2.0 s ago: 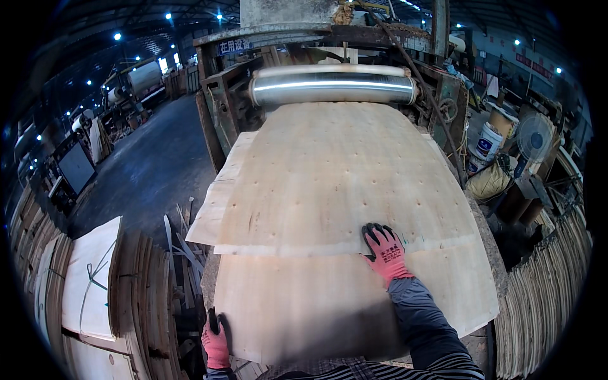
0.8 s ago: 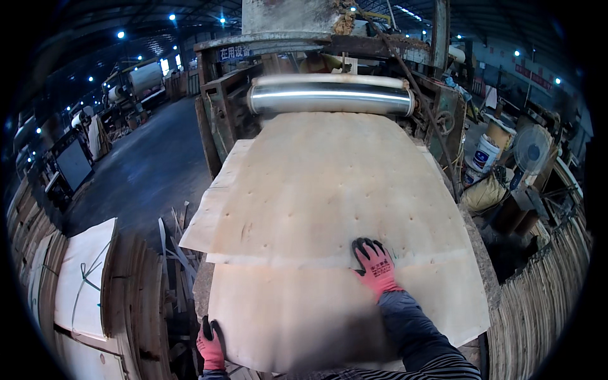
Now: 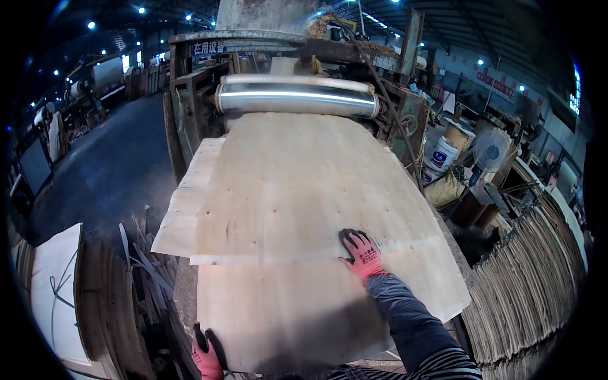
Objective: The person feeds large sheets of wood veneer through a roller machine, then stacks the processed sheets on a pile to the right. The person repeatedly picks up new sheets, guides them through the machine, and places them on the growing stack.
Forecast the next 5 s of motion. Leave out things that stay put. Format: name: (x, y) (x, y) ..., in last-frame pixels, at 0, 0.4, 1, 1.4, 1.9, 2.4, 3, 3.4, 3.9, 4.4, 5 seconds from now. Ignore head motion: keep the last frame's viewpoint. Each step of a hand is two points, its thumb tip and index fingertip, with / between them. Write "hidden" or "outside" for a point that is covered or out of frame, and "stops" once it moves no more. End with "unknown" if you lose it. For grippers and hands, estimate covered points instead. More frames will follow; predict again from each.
left hand: (208, 339)/(193, 336) (214, 343)/(197, 339) (212, 345)/(195, 336) (212, 343)/(196, 337) (210, 343)/(195, 339) (209, 344)/(195, 339) (185, 351)/(167, 334) outside/(282, 356) (331, 374)/(340, 352) (210, 351)/(185, 335) (207, 343)/(193, 334)

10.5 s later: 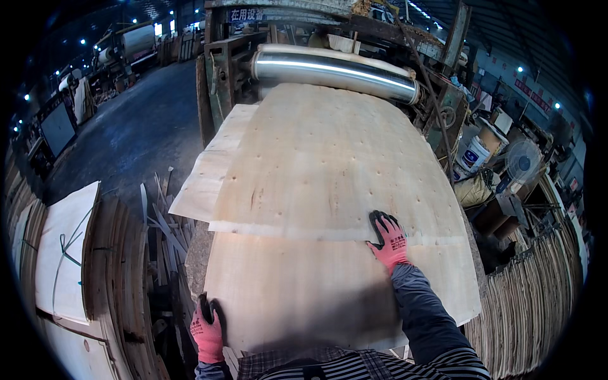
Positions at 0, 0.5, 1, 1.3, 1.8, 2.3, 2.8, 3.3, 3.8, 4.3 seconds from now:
pale veneer sheet with small knots: (332, 160) (332, 160) (329, 126) (338, 109) (307, 104) hidden hidden hidden hidden hidden
plain pale veneer sheet: (327, 265) (327, 265) (327, 265) (327, 265) (317, 222) (264, 237) (334, 129) (337, 100) hidden hidden
veneer sheet with large edge knot: hidden hidden hidden hidden hidden (325, 203) (325, 203) (325, 203) (272, 257) (335, 148)
left hand: (213, 312)/(200, 296) (214, 313)/(201, 297) (213, 319)/(200, 304) (209, 320)/(195, 303) (200, 312)/(202, 295) (167, 289)/(183, 276) (225, 332)/(202, 304) (215, 326)/(199, 302) (188, 299)/(189, 266) (247, 340)/(230, 306)
right hand: (368, 243)/(377, 220) (368, 243)/(376, 221) (370, 194)/(370, 172) (347, 160)/(355, 143) (357, 361)/(363, 325) (444, 319)/(443, 283) (352, 179)/(353, 160) (348, 302)/(344, 264) (418, 343)/(421, 318) (397, 231)/(398, 204)

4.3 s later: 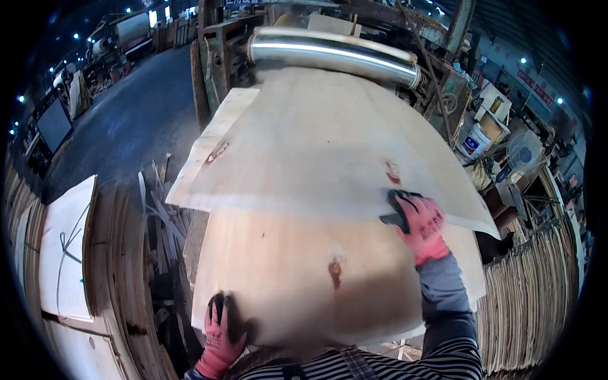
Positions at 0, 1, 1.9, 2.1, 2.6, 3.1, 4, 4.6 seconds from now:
veneer sheet with large edge knot: (333, 138) (326, 89) hidden hidden hidden hidden hidden hidden
veneer sheet with two reddish knots: (328, 247) (318, 222) (240, 275) (286, 193) (342, 99) (294, 116) hidden hidden
pale veneer sheet with brown knots: hidden hidden hidden (297, 322) (297, 322) (299, 235) (332, 123) (301, 99)
reddish streaked veneer sheet: hidden hidden hidden hidden hidden hidden (331, 231) (301, 214)
left hand: (245, 332)/(227, 299) (243, 303)/(244, 288) (193, 231)/(212, 220) (172, 260)/(175, 245) (198, 290)/(202, 284) (189, 281)/(197, 261) (209, 311)/(197, 290) (194, 314)/(193, 288)
right hand: (396, 224)/(397, 196) (367, 341)/(367, 317) (409, 329)/(419, 304) (398, 298)/(411, 265) (354, 148)/(358, 128) (360, 351)/(355, 318) (359, 187)/(356, 168) (357, 339)/(340, 302)

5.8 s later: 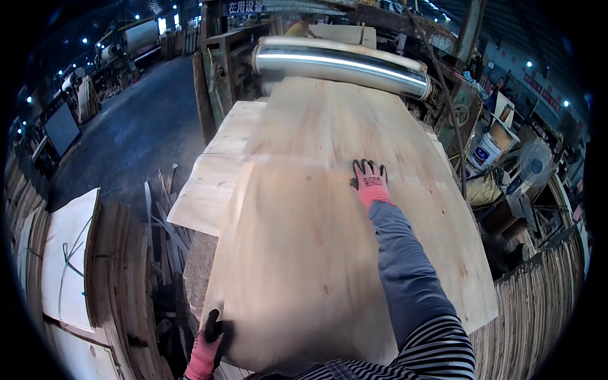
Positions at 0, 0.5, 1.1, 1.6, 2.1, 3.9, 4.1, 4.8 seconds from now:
reddish streaked veneer sheet: (342, 123) (304, 128) hidden hidden hidden hidden hidden hidden
beige veneer sheet with faint knots: (333, 242) (328, 253) (318, 207) (361, 132) (355, 112) hidden hidden hidden
whitish veneer sheet with dark specks: hidden hidden (313, 328) (313, 328) (338, 255) hidden hidden hidden
tan veneer sheet with split white edge: hidden hidden hidden hidden hidden (272, 281) (314, 239) (352, 127)
left hand: (223, 336)/(215, 316) (222, 328)/(231, 312) (217, 329)/(196, 309) (204, 326)/(195, 309) (185, 336)/(189, 324) (153, 314)/(155, 292) (182, 315)/(183, 299) (211, 324)/(204, 307)
right hand: (351, 188)/(354, 166) (374, 379)/(377, 349) (402, 300)/(412, 270) (354, 201)/(357, 185) (340, 363)/(340, 337) (385, 361)/(393, 339) (420, 337)/(430, 310) (338, 201)/(343, 180)

